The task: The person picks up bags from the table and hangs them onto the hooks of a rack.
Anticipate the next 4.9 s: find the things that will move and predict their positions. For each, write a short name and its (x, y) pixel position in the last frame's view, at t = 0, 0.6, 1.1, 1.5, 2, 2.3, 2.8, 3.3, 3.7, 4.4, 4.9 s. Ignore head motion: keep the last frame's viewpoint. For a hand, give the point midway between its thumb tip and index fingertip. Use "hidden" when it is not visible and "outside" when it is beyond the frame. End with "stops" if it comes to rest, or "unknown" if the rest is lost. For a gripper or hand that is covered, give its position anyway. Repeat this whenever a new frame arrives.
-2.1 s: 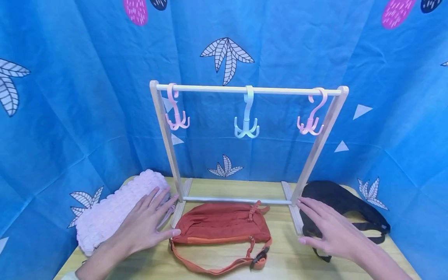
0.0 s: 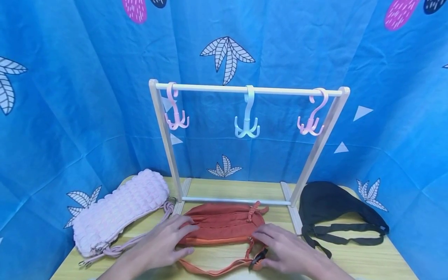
rust orange waist bag: (222, 225) (222, 225) (222, 225) (221, 224) (221, 224) (221, 224) (220, 223) (221, 222) (223, 220) (231, 216) (234, 219)
left hand: (193, 240) (198, 254) (201, 262) (204, 272) (202, 272) (199, 269) (202, 260) (202, 250) (205, 241) (207, 229) (209, 221)
right hand: (251, 252) (244, 257) (242, 262) (243, 267) (243, 266) (243, 264) (244, 255) (244, 247) (246, 236) (252, 222) (256, 215)

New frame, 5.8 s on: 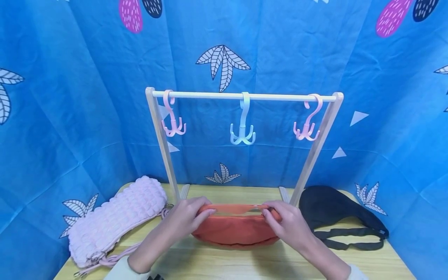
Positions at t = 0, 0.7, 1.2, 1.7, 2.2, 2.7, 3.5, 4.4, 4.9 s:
rust orange waist bag: (235, 229) (238, 222) (239, 217) (242, 211) (244, 201) (243, 193) (244, 184) (244, 176) (241, 174)
left hand: (211, 212) (211, 202) (213, 192) (216, 182) (218, 172) (220, 161) (220, 146) (221, 130) (218, 126)
right hand: (260, 211) (265, 204) (267, 196) (268, 186) (271, 175) (274, 164) (276, 149) (276, 132) (273, 129)

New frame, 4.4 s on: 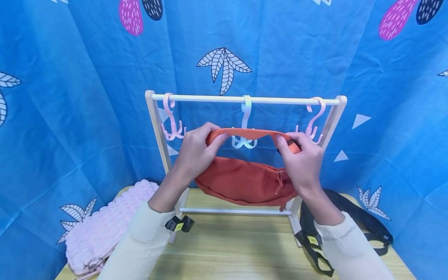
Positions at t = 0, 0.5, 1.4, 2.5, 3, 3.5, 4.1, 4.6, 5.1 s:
rust orange waist bag: (245, 180) (243, 179) (241, 183) (239, 199) stops
left hand: (222, 134) (219, 129) (219, 135) (221, 149) (221, 151) (217, 153) (211, 160) (206, 162) (204, 164)
right hand: (278, 136) (275, 132) (268, 138) (258, 157) (259, 156) (260, 159) (261, 163) (261, 168) (263, 171)

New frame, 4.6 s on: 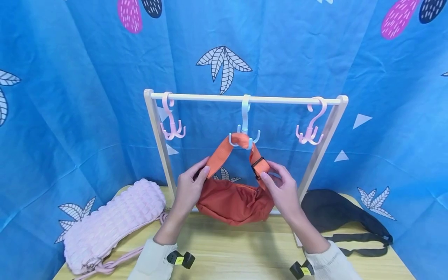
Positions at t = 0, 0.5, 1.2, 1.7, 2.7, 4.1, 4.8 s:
left hand: (206, 162) (204, 164) (200, 169) (198, 172) (202, 182) (236, 204) (248, 210)
right hand: (261, 168) (263, 171) (267, 177) (270, 182) (279, 197) (289, 223) (298, 233)

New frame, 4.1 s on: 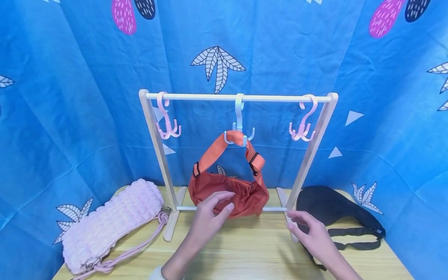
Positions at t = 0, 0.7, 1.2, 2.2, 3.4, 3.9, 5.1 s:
left hand: (231, 200) (244, 206) (254, 211) (268, 220) (287, 232) (294, 235) (305, 241)
right hand: (284, 219) (293, 228) (304, 233) (323, 241) (338, 241) (339, 240) (341, 246)

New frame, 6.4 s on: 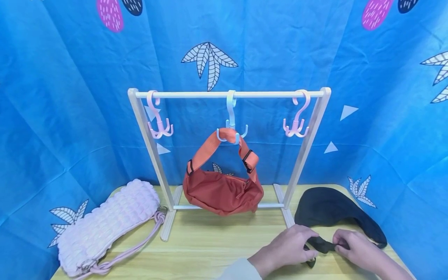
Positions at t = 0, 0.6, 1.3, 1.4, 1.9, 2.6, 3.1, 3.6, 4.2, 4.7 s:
black sling bag: (331, 205) (332, 206) (333, 209) (334, 211) (333, 214) (319, 217) (316, 219) (322, 220) (329, 224) (328, 221)
left hand: (318, 246) (322, 246) (320, 245) (319, 246) (318, 242) (315, 235) (308, 227) (304, 217) (301, 208) (299, 198)
right hand: (333, 248) (330, 248) (326, 244) (325, 242) (323, 235) (320, 228) (321, 220) (320, 216) (326, 204) (329, 193)

